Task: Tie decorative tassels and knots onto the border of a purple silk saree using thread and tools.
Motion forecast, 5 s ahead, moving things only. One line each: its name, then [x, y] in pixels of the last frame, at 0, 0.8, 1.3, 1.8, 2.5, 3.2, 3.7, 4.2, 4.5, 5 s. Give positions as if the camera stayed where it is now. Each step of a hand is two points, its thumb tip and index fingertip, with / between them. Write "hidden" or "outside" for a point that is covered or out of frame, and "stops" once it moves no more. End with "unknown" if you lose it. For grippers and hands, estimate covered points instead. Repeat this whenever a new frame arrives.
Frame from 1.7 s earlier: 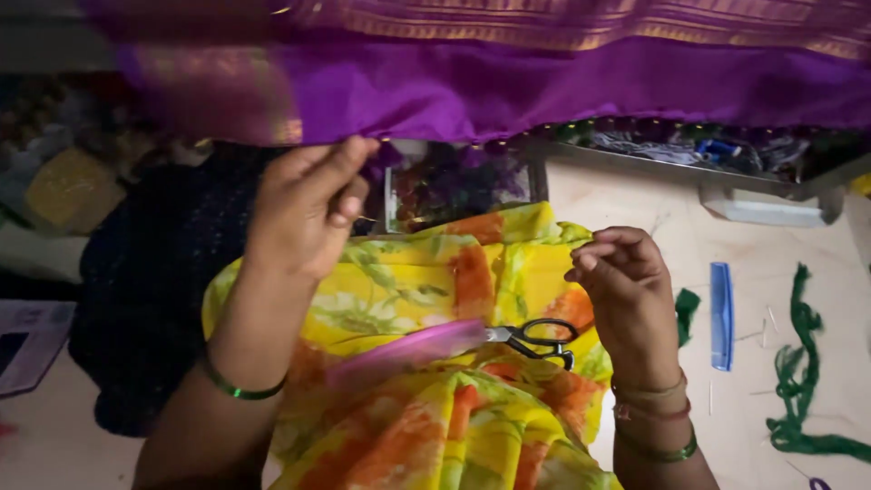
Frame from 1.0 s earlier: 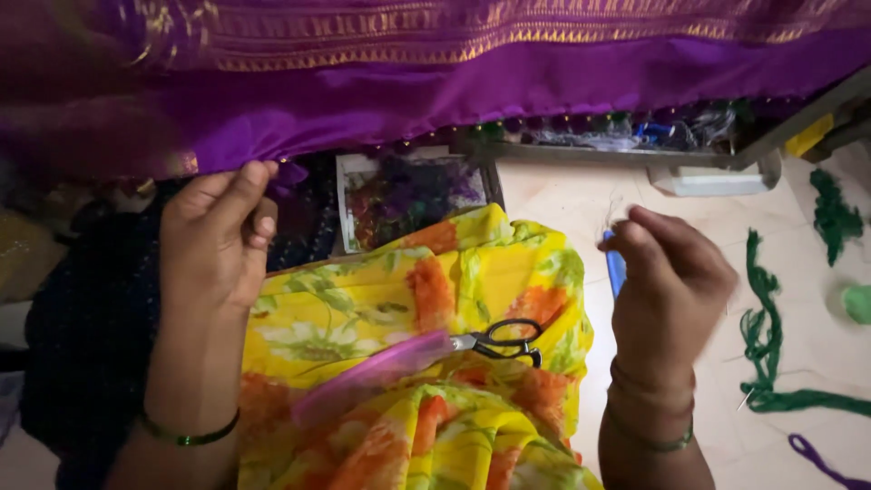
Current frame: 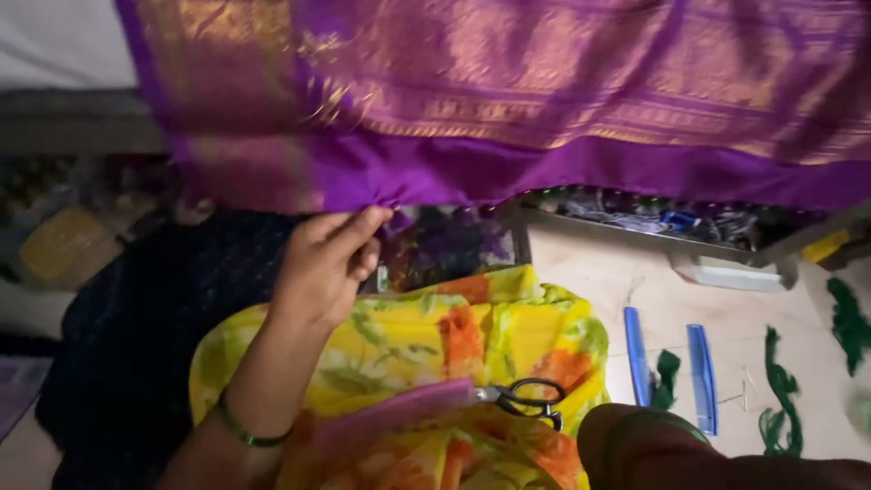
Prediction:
purple silk saree with gold border: [476, 88] [457, 123] [452, 115] [446, 123] [453, 123] [460, 108] [473, 110] stops
left hand: [370, 212]/[384, 214] [373, 221]/[391, 226] [374, 232]/[392, 240] [370, 228]/[390, 231] [375, 251]/[382, 249] [362, 235]/[355, 222] [376, 242]/[381, 240] [352, 240]/[345, 236] [376, 240]/[376, 238] [374, 245]/[374, 242]
right hand: [687, 488]/[688, 469] [542, 311]/[528, 310] [374, 305]/[348, 263] [403, 319]/[404, 270] [368, 215]/[350, 211] [338, 210]/[325, 208] [416, 246]/[405, 231] [344, 211]/[325, 201] [350, 219]/[341, 207] [411, 265]/[358, 253]

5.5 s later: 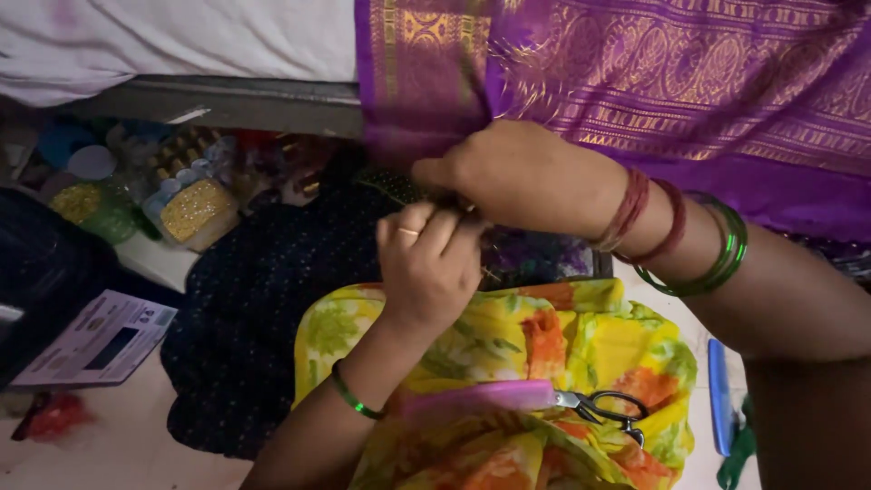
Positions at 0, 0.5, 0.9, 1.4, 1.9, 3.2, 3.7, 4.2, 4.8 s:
purple silk saree with gold border: [612, 95] [606, 111] [605, 112] [594, 122] [607, 123] [603, 125] [596, 126] [603, 126] [604, 118]
thin gold thread: hidden [499, 225] [500, 224] [491, 223] [515, 233] [506, 238] [502, 237] [512, 236] [511, 236]
left hand: [472, 233]/[479, 219] [492, 228]/[488, 223] [475, 210]/[473, 218] [473, 224]/[464, 217] [514, 244]/[510, 233] [499, 250]/[494, 249] [496, 251]/[492, 248] [499, 252]/[495, 251] [510, 258]/[506, 245]
right hand: [464, 205]/[443, 183] [511, 220]/[511, 218] [512, 218]/[509, 222] [510, 223]/[507, 221] [530, 229]/[534, 222] [535, 239]/[526, 225] [543, 246]/[543, 232] [547, 250]/[544, 225] [530, 226]/[545, 218]

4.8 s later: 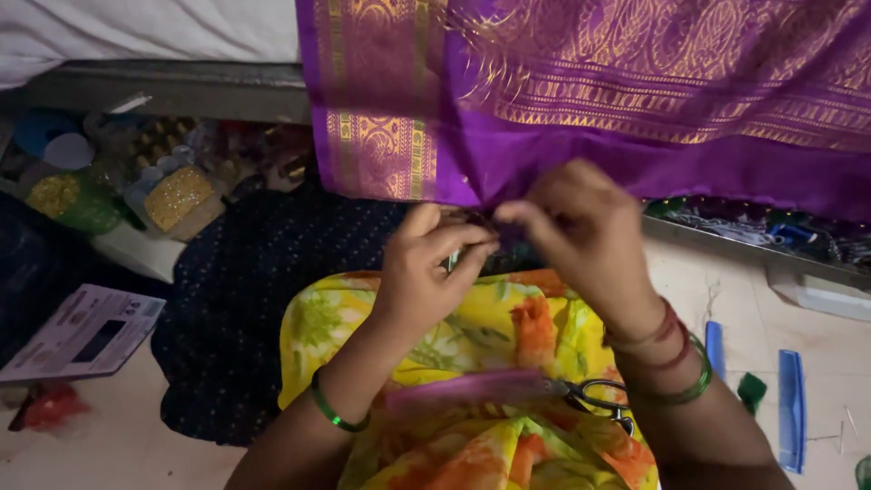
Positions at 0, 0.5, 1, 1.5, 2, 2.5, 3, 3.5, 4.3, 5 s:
purple silk saree with gold border: [578, 95] [585, 94] [586, 86] [580, 87] [572, 96] [574, 96] [578, 94] [569, 105] [577, 141] [561, 130]
black-handled scissors: [569, 391] [569, 391] [569, 391] [569, 391] [569, 391] [569, 391] [569, 391] [569, 391] [572, 403] [610, 342]
thin gold thread: [487, 225] [487, 218] [474, 214] [498, 206] [467, 211] [487, 226] [489, 226] [475, 237] [471, 202] [458, 206]
left hand: [487, 247]/[482, 233] [456, 220]/[480, 186] [458, 198]/[443, 202] [483, 212]/[487, 205] [463, 215]/[459, 211] [476, 230]/[472, 225] [460, 210]/[449, 216] [458, 254]/[453, 253] [456, 205]/[448, 214] [455, 215]/[446, 216]
right hand: [506, 213]/[521, 204] [499, 234]/[502, 221] [527, 228]/[495, 211] [517, 232]/[506, 222] [487, 214]/[481, 175] [507, 226]/[494, 210] [523, 216]/[537, 215] [493, 257]/[489, 254] [614, 467]/[596, 421] [631, 417]/[635, 402]

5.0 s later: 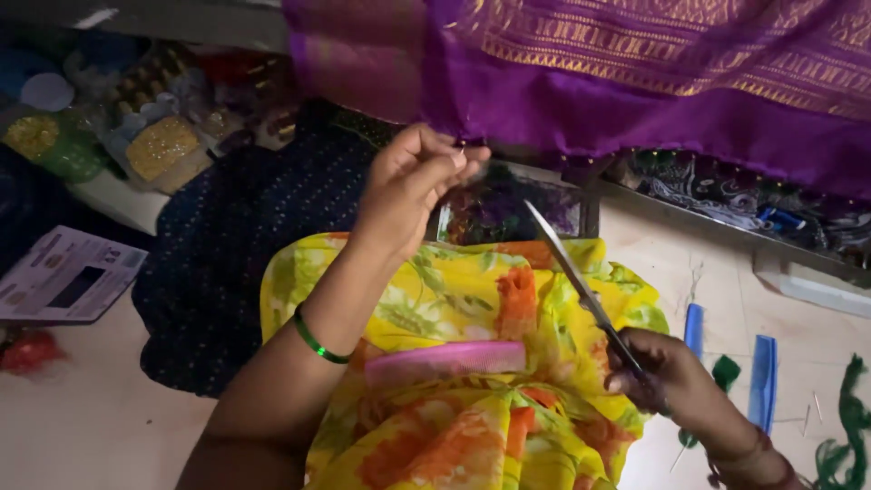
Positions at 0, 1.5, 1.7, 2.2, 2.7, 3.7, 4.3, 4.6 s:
purple silk saree with gold border: [578, 65] [586, 37] [586, 36] [581, 41] [599, 33] [599, 33] [599, 33] [595, 52]
black-handled scissors: [596, 310] [571, 185] [556, 181] [544, 183] [589, 273] [552, 360] stops
purple thread bundle with needle: hidden hidden hidden hidden hidden [580, 205] [656, 224] [601, 253]
left hand: [457, 159]/[447, 158] [463, 166]/[480, 170] [462, 168]/[477, 173] [455, 168]/[468, 173] [440, 199]/[447, 204] [530, 202]/[533, 193] [519, 246]/[507, 242] [504, 156]/[518, 152]
right hand: [609, 383]/[614, 370] [593, 259]/[631, 214] [577, 254]/[601, 195] [563, 252]/[581, 186] [611, 327]/[623, 307] [634, 220]/[635, 216] [831, 192]/[817, 189] [615, 223]/[615, 204]

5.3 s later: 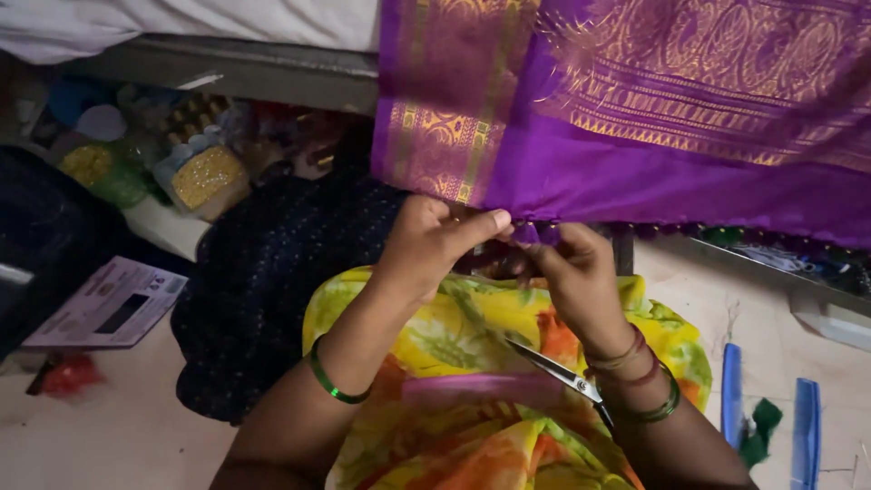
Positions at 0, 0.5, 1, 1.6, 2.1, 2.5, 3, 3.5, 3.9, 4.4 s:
purple silk saree with gold border: [626, 116] [627, 118] [629, 110] [630, 98] [627, 109] [624, 104] [612, 100] [627, 113] [621, 106] [610, 139]
purple thread bundle with needle: hidden hidden hidden [519, 228] [506, 226] [523, 206] [556, 160] [481, 268] [485, 225] [497, 249]
left hand: [498, 220]/[504, 216] [494, 225]/[501, 217] [491, 213]/[502, 237] [499, 209]/[511, 221] [499, 198]/[523, 199] [497, 198]/[522, 200] [493, 188]/[513, 205] [485, 228]/[496, 233] [477, 216]/[483, 217] [503, 208]/[502, 208]
right hand: [529, 244]/[518, 236] [541, 251]/[521, 237] [508, 238]/[505, 230] [532, 217]/[542, 205] [569, 181]/[587, 182] [583, 166]/[593, 165] [733, 78]/[750, 92] [528, 317]/[518, 310] [513, 190]/[489, 196] [518, 236]/[517, 246]

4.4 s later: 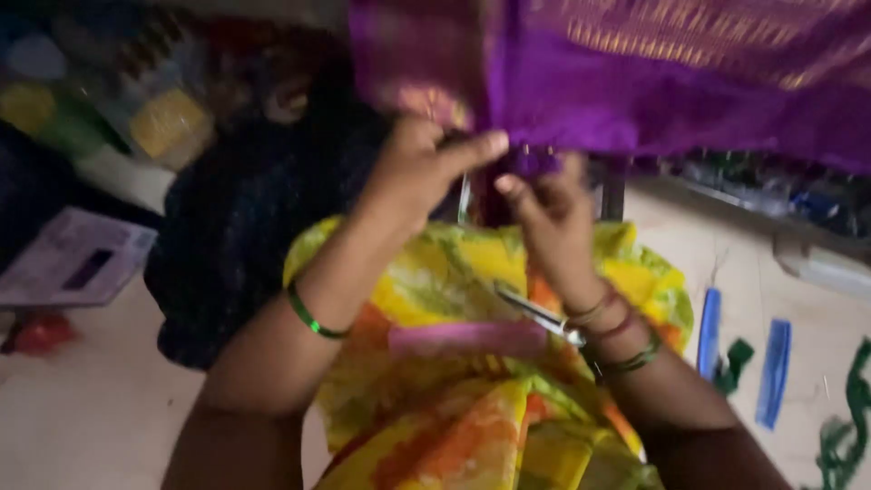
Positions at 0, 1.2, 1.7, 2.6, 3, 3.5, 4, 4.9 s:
purple silk saree with gold border: [619, 61] [625, 45] [650, 20] outside outside outside outside [641, 5]
pink comb: [467, 339] [546, 195] [564, 219] [422, 342] stops
purple thread bundle with needle: [490, 193] [471, 151] [473, 161] [486, 151] [499, 143] [502, 140] [495, 162] [472, 157]
left hand: [497, 145]/[496, 146] [487, 113]/[489, 125] [487, 117]/[491, 133] [476, 152]/[488, 170] [499, 117]/[505, 127] [494, 143]/[471, 132] [495, 136]/[492, 157] [485, 128]/[477, 110]
right hand: [513, 179]/[511, 191] [563, 232]/[556, 200] [579, 216]/[569, 186] [513, 110]/[487, 142] [506, 138]/[497, 146] [519, 111]/[498, 117] [500, 157]/[478, 177] [701, 365]/[648, 375]

